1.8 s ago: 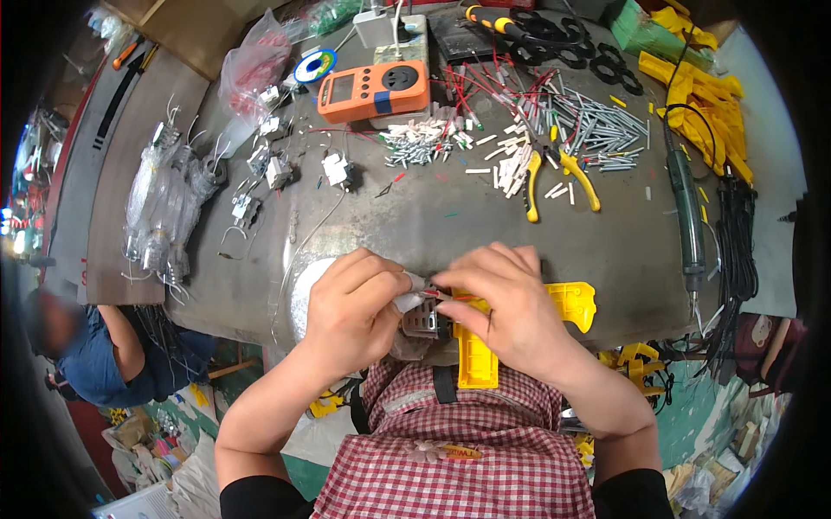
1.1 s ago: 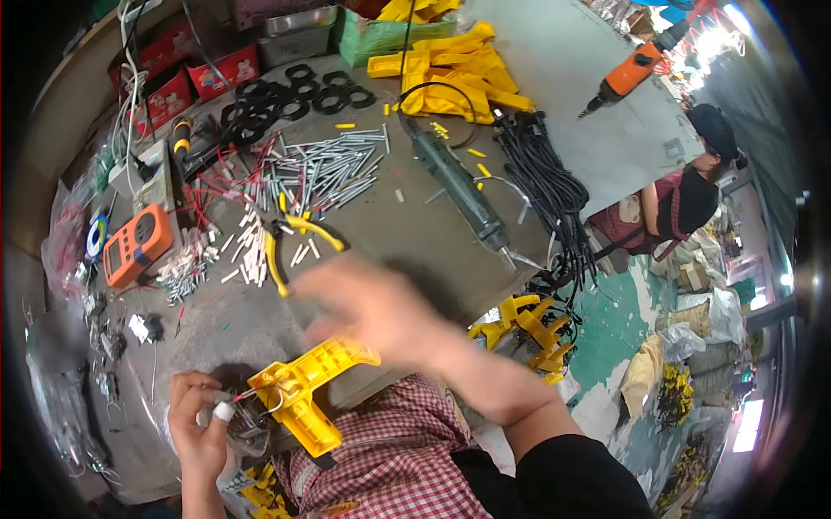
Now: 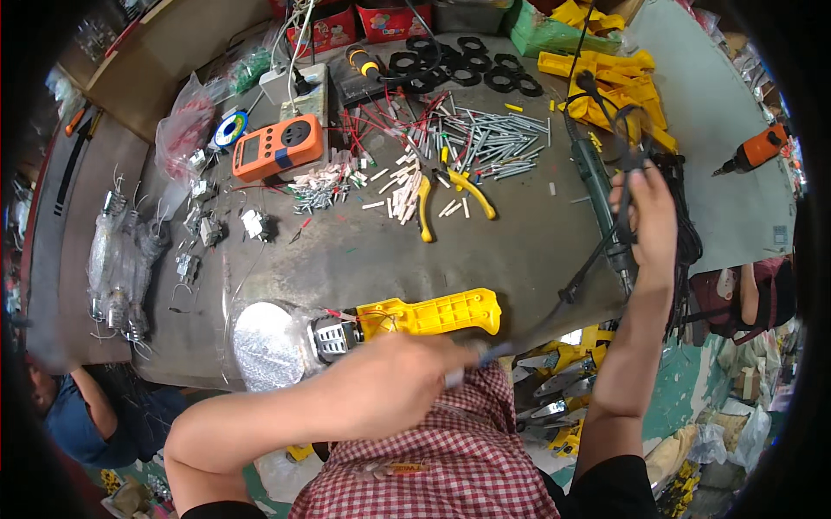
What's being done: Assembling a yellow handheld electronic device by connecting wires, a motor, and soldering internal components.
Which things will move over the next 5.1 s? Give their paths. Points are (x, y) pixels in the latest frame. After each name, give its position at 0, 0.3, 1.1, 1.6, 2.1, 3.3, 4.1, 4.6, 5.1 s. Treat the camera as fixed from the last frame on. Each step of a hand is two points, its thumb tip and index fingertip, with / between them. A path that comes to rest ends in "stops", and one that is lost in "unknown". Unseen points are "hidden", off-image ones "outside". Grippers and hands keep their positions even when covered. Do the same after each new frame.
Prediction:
bundled black power cord: (621, 214) (593, 219) (590, 215) stops
small white insulating sleeve: hidden (404, 190) (358, 251) (348, 252) (347, 262) (355, 257) (365, 264) (407, 273) hidden
left hand: (440, 375)/(478, 338) (384, 219)/(395, 182) (355, 260)/(351, 246) (355, 267)/(351, 248) (345, 279)/(340, 234) (367, 266)/(351, 226) (373, 277)/(353, 232) (396, 286)/(403, 222) (317, 338)/(336, 319)
right hand: (627, 177)/(628, 162) (448, 231)/(439, 222) (421, 262)/(417, 251) (414, 276)/(412, 268) (405, 293)/(406, 284) (418, 281)/(423, 273) (406, 284)/(414, 278) (430, 283)/(418, 264) (439, 289)/(430, 272)

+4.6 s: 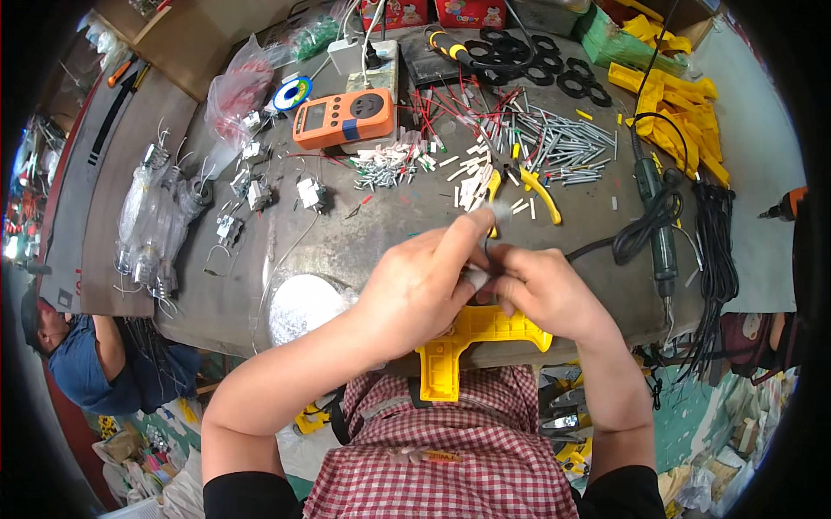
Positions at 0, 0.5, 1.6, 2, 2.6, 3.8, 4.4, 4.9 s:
yellow-handled device with round metal plate: (435, 350) (435, 350) (417, 335) (419, 336) (426, 339) (422, 337) stops
bundled black power cord: (643, 228) (633, 241) (609, 233) (604, 235) (618, 229) (600, 236) (596, 232) (592, 236)
left hand: (459, 280)/(479, 215) (373, 325)/(397, 308) (397, 347)/(389, 330) (393, 323)/(387, 306) (397, 313)/(399, 293) (408, 313)/(399, 283) (411, 312)/(394, 278) (412, 309)/(382, 268)
right hand: (492, 282)/(482, 260) (505, 290)/(499, 272) (445, 321)/(451, 306) (430, 317)/(434, 307) (417, 315)/(432, 314) (438, 298)/(442, 303) (427, 290)/(429, 288) (436, 306)/(423, 288)

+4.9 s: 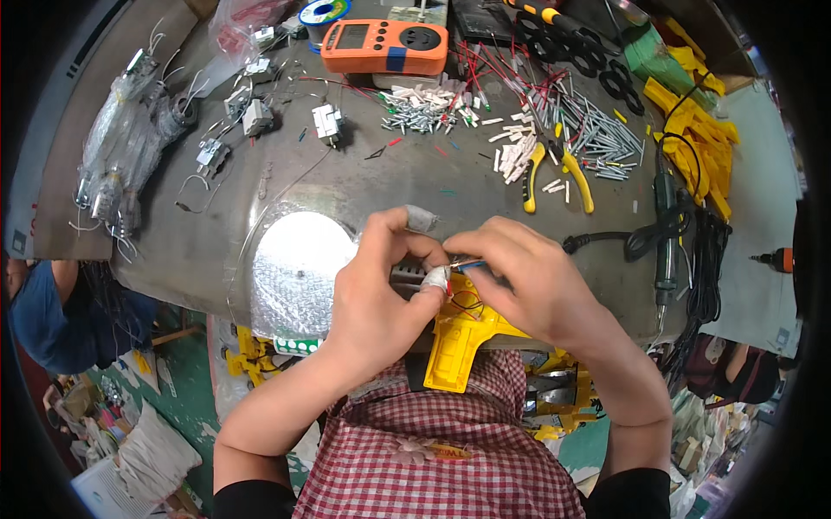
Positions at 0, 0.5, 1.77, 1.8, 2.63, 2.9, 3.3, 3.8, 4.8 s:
yellow-handled device with round metal plate: (452, 311) (452, 314) (478, 312) (478, 312) (478, 312) (472, 317) (465, 316) (454, 309) (454, 309)
bundled black power cord: (652, 237) (648, 230) (662, 227) (664, 230) (690, 247) (689, 247) (689, 245) (691, 239) (696, 217)
left hand: (437, 277)/(413, 224) (436, 286)/(411, 215) (426, 296)/(427, 259) (433, 319)/(440, 286) (446, 284)/(468, 262) (450, 271)/(464, 255) (468, 282)/(458, 263) (444, 287)/(441, 263) (459, 111)/(470, 90)
right hand: (471, 279)/(461, 256) (463, 284)/(466, 264) (476, 254)/(474, 247) (482, 249)/(478, 241) (473, 292)/(468, 284) (481, 284)/(484, 272) (488, 288)/(494, 279) (483, 283)/(493, 274) (471, 288)/(489, 281)

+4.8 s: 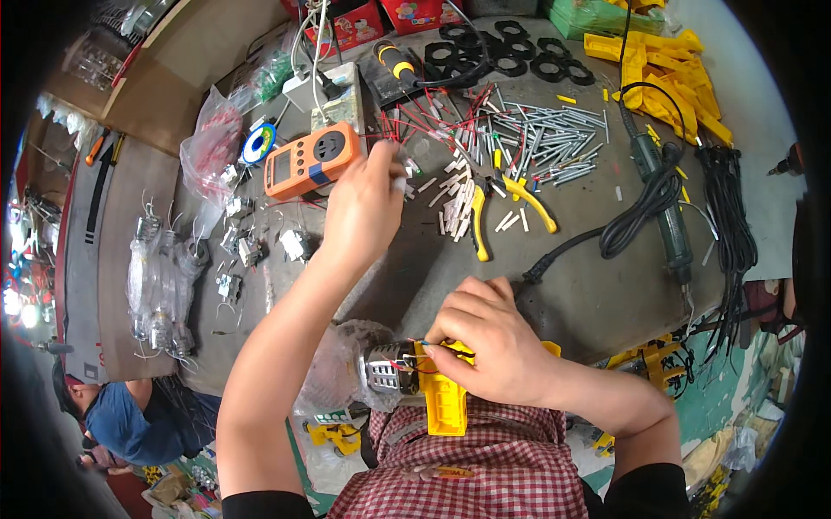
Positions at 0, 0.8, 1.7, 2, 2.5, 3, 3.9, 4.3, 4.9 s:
metal and white ceramic thermostat switch: (296, 244) (296, 244) (296, 244) (296, 244) (296, 244) (299, 246) (410, 304) (434, 471) hidden
small white insulating sleeve: (400, 179) (387, 304) (396, 324) (412, 333) (437, 342) hidden hidden hidden hidden
left hand: (396, 189)/(396, 166) (379, 312)/(372, 273) (394, 333)/(386, 298) (408, 343)/(396, 298) (387, 342)/(405, 326) (312, 261)/(312, 241) (258, 275)/(231, 251) (315, 442)/(320, 422) (383, 444)/(399, 428)
right hand: (435, 353)/(448, 343) (436, 348)/(448, 339) (434, 351)/(445, 342) (436, 350)/(444, 341) (441, 358)/(452, 342) (438, 343)/(428, 306) (380, 235)/(359, 218) (457, 415)/(430, 400) (501, 437)/(470, 431)

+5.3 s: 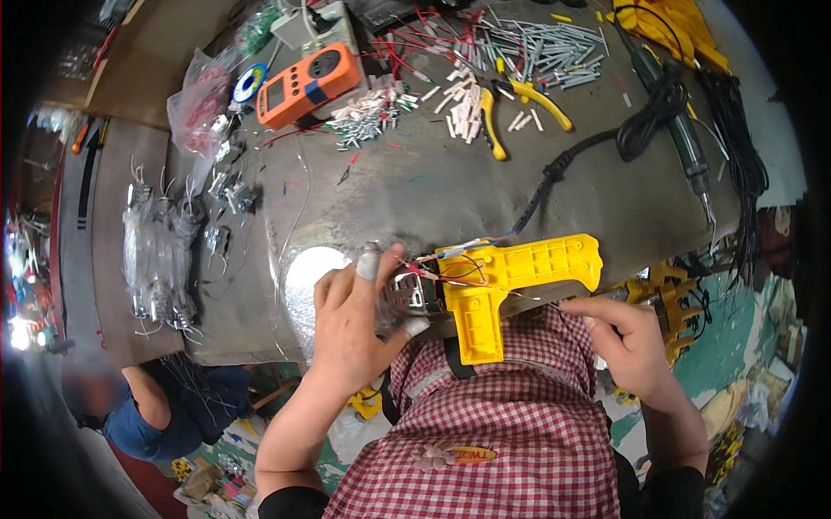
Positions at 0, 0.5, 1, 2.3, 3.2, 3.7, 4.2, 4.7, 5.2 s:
yellow-handled device with round metal plate: (454, 282) (456, 280) (459, 279) (460, 280) (446, 277) (445, 272) (439, 262) (435, 249) (429, 242)
left hand: (408, 329)/(392, 249) (400, 326)/(388, 260) (398, 323)/(380, 259) (399, 318)/(369, 255) (401, 318)/(382, 249) (406, 317)/(392, 247) (410, 310)/(397, 238) (409, 303)/(389, 229) (409, 304)/(382, 227)
right hand: (590, 324)/(568, 308) (541, 302)/(516, 289) (541, 290)/(516, 277) (542, 299)/(519, 287) (487, 322)/(471, 300) (475, 316)/(470, 287) (480, 286)/(475, 275) (476, 288)/(461, 258) (468, 282)/(452, 248)

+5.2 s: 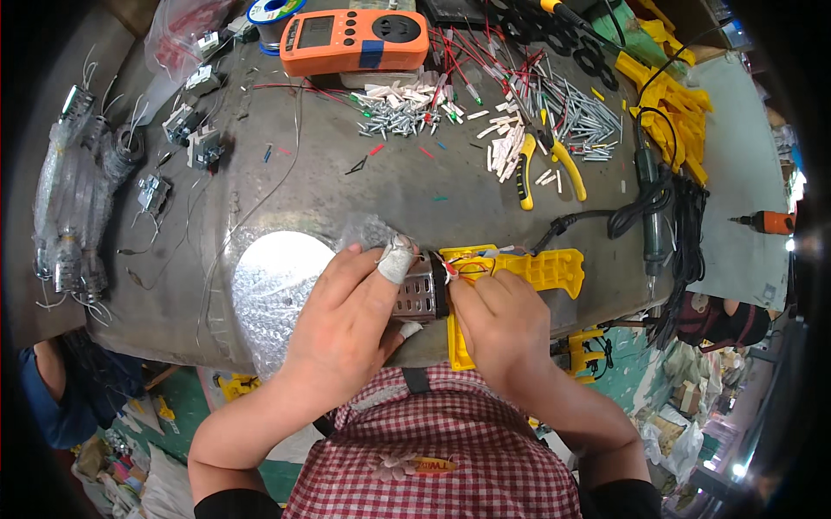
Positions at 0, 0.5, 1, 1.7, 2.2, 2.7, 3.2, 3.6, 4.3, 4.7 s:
yellow-handled device with round metal plate: (449, 275) (452, 275) (454, 270) (457, 287) stops
metal and white ceramic thermostat switch: hidden hidden (495, 346) (465, 335) (464, 341) stops
black and yellow soldering iron: (553, 6) (553, 6) (553, 6) (553, 6) (553, 6) (553, 6) (584, 2) (614, 112) (639, 59) outside
thin strand of solder wire: (275, 187) (275, 187) (275, 187) (275, 187) (264, 281) (493, 253) (419, 237) (422, 238) (333, 194) (345, 193)
left hand: (390, 328)/(406, 248) (385, 322)/(386, 232) (428, 346)/(462, 305) (411, 334)/(446, 305) (246, 314)/(234, 274) (444, 296)/(496, 267) (396, 249)/(395, 218) (393, 254)/(379, 227) (370, 309)/(345, 296) (438, 300)/(397, 192)
right hand: (464, 318)/(457, 282) (499, 337)/(494, 293) (488, 370)/(499, 332) (469, 345)/(468, 315) (421, 413)/(412, 387) (542, 277)/(549, 247) (552, 2)/outside (634, 51)/(601, 65) (668, 46)/(638, 47) (537, 1)/outside

